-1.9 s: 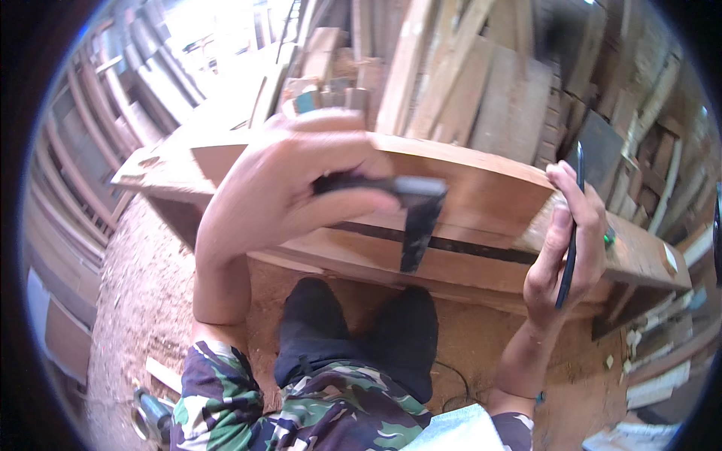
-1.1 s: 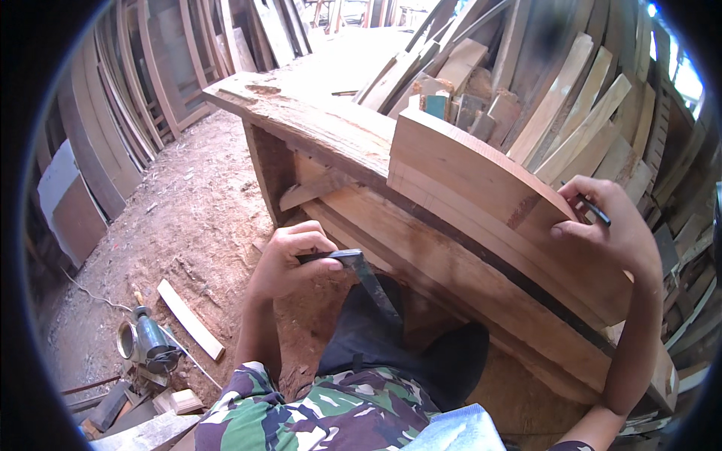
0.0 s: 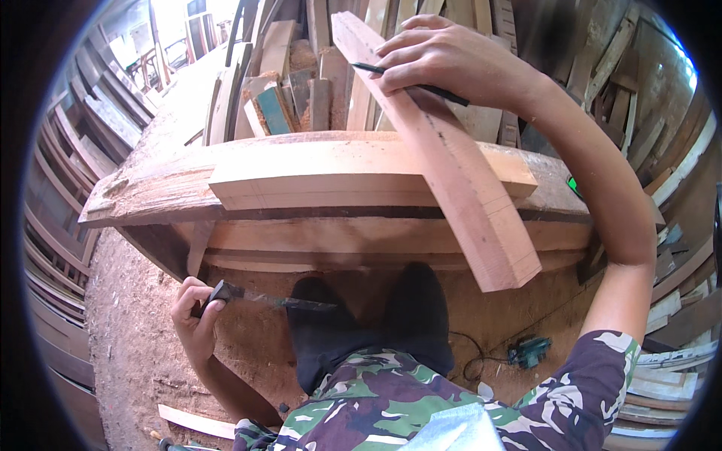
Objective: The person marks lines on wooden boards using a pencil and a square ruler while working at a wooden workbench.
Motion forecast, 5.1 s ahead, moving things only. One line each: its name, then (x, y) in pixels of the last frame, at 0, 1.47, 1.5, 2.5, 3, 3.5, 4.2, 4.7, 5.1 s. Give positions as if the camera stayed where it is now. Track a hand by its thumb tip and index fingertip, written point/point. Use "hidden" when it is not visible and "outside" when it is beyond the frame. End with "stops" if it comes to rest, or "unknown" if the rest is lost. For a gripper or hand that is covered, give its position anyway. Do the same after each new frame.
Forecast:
metal try square: (239, 294) (260, 286) (261, 285) (339, 222) (490, 120) (494, 140) (494, 138) (497, 138) (503, 137)
black marking pencil: (412, 82) (457, 105) (456, 104) (448, 113) (548, 148) (578, 202) (515, 208) (514, 210) (525, 213)
curved reddish wooden board: (434, 147) (383, 123) (379, 123) (366, 148) (384, 154) (404, 160) stops
left hand: (223, 301)/(216, 298) (247, 294)/(238, 285) (249, 294)/(239, 285) (322, 240)/(298, 209) (474, 111)/(447, 105) (472, 139)/(452, 125) (474, 136)/(450, 120) (475, 137)/(450, 124) (483, 139)/(460, 123)
right hand: (404, 78)/(383, 85) (440, 125)/(428, 105) (441, 124)/(427, 104) (435, 138)/(411, 111) (521, 169)/(515, 127) (572, 196)/(575, 164) (501, 196)/(517, 184) (507, 198)/(513, 189) (512, 202)/(527, 190)

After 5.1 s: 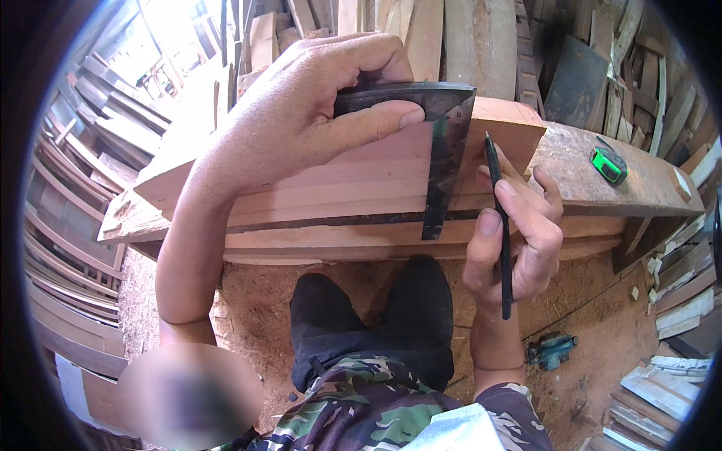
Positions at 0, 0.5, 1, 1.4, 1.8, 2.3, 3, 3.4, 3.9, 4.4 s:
metal try square: (452, 109) (455, 110) (453, 110) (494, 114) (497, 114) (499, 113) (512, 115) stops
black marking pencil: (502, 223) (493, 215) (492, 232) (535, 219) (531, 214) (528, 210) (545, 219) (545, 214) (543, 214) (528, 229)
left hand: (414, 118)/(381, 101) (418, 117)/(385, 101) (419, 119)/(382, 99) (459, 115)/(421, 100) (464, 115)/(433, 98) (467, 114)/(435, 102) (482, 116)/(448, 99) (480, 115)/(445, 100) (485, 117)/(452, 101) (487, 116)/(447, 105)
right hand: (485, 206)/(501, 189) (475, 194)/(486, 177) (482, 211)/(488, 198) (514, 204)/(538, 186) (510, 197)/(533, 179) (509, 191)/(528, 176) (526, 200)/(544, 179) (524, 194)/(544, 176) (523, 192)/(542, 174) (512, 207)/(524, 193)

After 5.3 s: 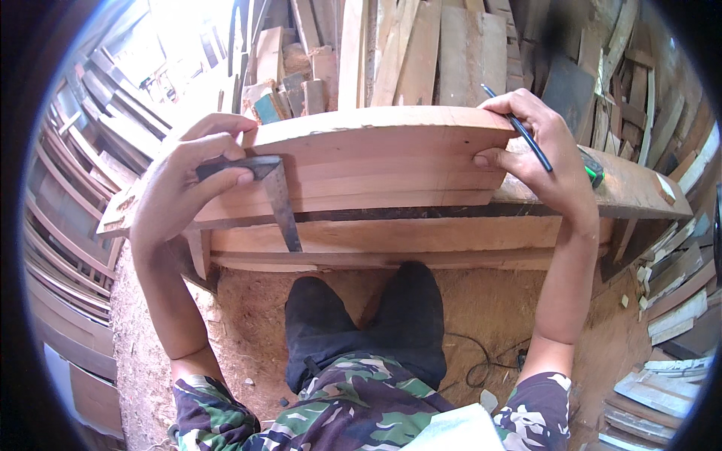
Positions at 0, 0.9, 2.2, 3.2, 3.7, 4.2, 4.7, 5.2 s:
metal try square: (271, 176) (204, 45) (440, 175) (433, 164) (438, 164) (439, 165) (442, 162) (445, 163)
black marking pencil: (520, 127) (529, 172) (532, 169) (529, 154) (532, 109) (504, 108) (530, 116) (524, 122)
curved reddish wooden board: (361, 141) (348, 160) (349, 150) stops
left hand: (248, 183)/(238, 173) (209, 102)/(201, 95) (416, 215)/(427, 173) (406, 197)/(418, 159) (411, 197)/(423, 158) (408, 191)/(421, 157) (414, 191)/(427, 155) (414, 191)/(428, 155)
right hand: (481, 153)/(487, 110) (482, 174)/(502, 154) (491, 177)/(503, 151) (492, 159)/(497, 138) (502, 101)/(475, 99) (465, 111)/(460, 124) (504, 110)/(485, 122) (491, 120)/(478, 126)

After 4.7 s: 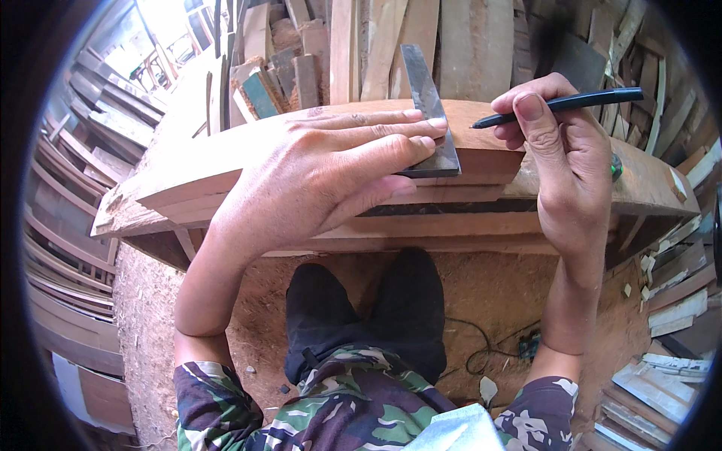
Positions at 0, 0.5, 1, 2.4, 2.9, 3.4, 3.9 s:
metal try square: (443, 156) (447, 156) (449, 156) (488, 155) (490, 154) (490, 159) (498, 152)
black marking pencil: (560, 105) (551, 112) (547, 112) (586, 120) (580, 122) (582, 134) (604, 127)
left hand: (408, 191)/(425, 145) (409, 191)/(426, 146) (410, 191)/(428, 145) (448, 182)/(465, 141) (461, 186)/(471, 144) (462, 187)/(477, 145) (466, 177)/(485, 140)
right hand: (527, 95)/(499, 106) (509, 107)/(490, 111) (504, 111)/(484, 111) (561, 110)/(532, 113) (543, 114)/(522, 118) (540, 126)/(524, 132) (578, 113)/(552, 113)

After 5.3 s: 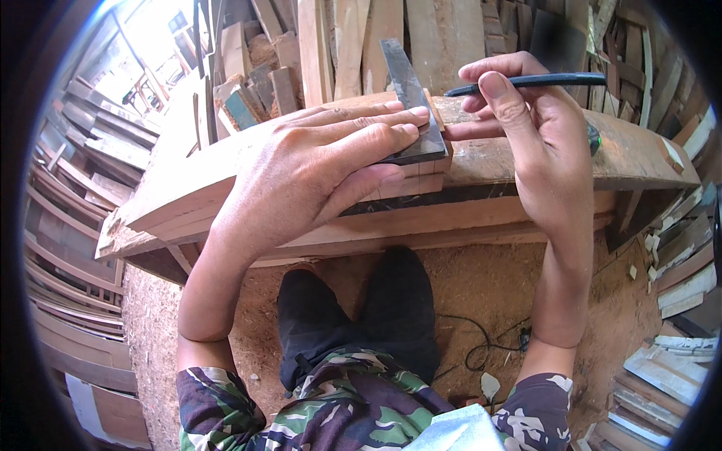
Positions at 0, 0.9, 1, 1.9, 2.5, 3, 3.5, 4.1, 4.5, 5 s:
metal try square: (429, 140) (429, 141) (429, 138) (119, 275) (128, 255) (142, 300) (157, 400) (145, 364) (217, 214) (357, 164)
black marking pencil: (526, 81) (528, 104) (557, 95) (435, 69) (437, 74) hidden hidden (225, 313) (450, 216) (480, 160)
curved reddish wooden board: (298, 138) (298, 138) (298, 138) (267, 128) (274, 119) (227, 124) (184, 267) hidden hidden hidden
left hand: (398, 174)/(408, 131) (401, 171)/(409, 129) (394, 169)/(405, 132) (126, 295)/(125, 294) (133, 245)/(148, 234) (142, 296)/(145, 288) (158, 395)/(157, 387) (149, 350)/(153, 348) (209, 217)/(194, 198) (319, 192)/(325, 171)
right hand: (488, 72)/(461, 83) (492, 97)/(473, 119) (520, 83)/(493, 101) (399, 111)/(406, 85) (403, 134)/(412, 88) (353, 148)/(353, 108) (214, 257)/(200, 240) (220, 321)/(215, 314) (403, 197)/(412, 177) (442, 154)/(453, 131)

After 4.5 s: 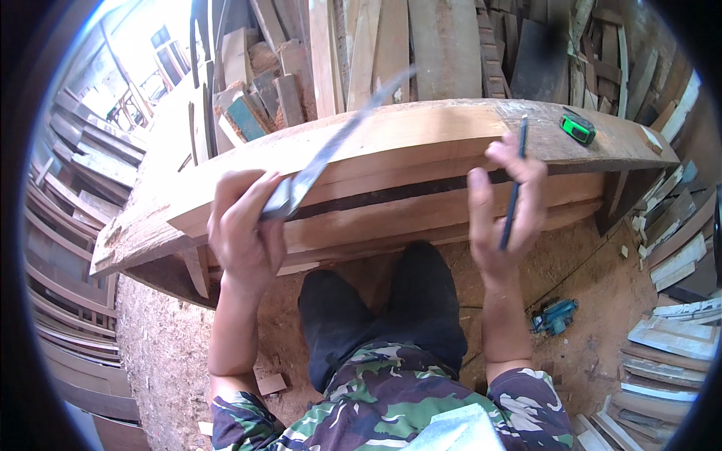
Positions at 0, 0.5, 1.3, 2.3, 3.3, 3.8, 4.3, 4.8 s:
metal try square: (293, 192) (429, 149) (438, 156) (440, 156) (446, 155) (448, 156) (455, 152) (476, 150)
black marking pencil: (516, 184) (518, 147) (550, 99) (523, 90) (507, 98) (518, 112) (543, 96) (543, 98)
left hand: (278, 197)/(270, 172) (392, 174)/(403, 153) (412, 188)/(434, 146) (414, 185)/(436, 146) (420, 185)/(438, 145) (418, 185)/(439, 145) (426, 179)/(450, 141) (448, 174)/(473, 138)
right hand: (475, 173)/(487, 155) (489, 143)/(498, 125) (532, 93)/(508, 80) (494, 96)/(486, 106) (477, 107)/(469, 109) (482, 120)/(478, 127) (526, 93)/(515, 100) (524, 98)/(512, 101)

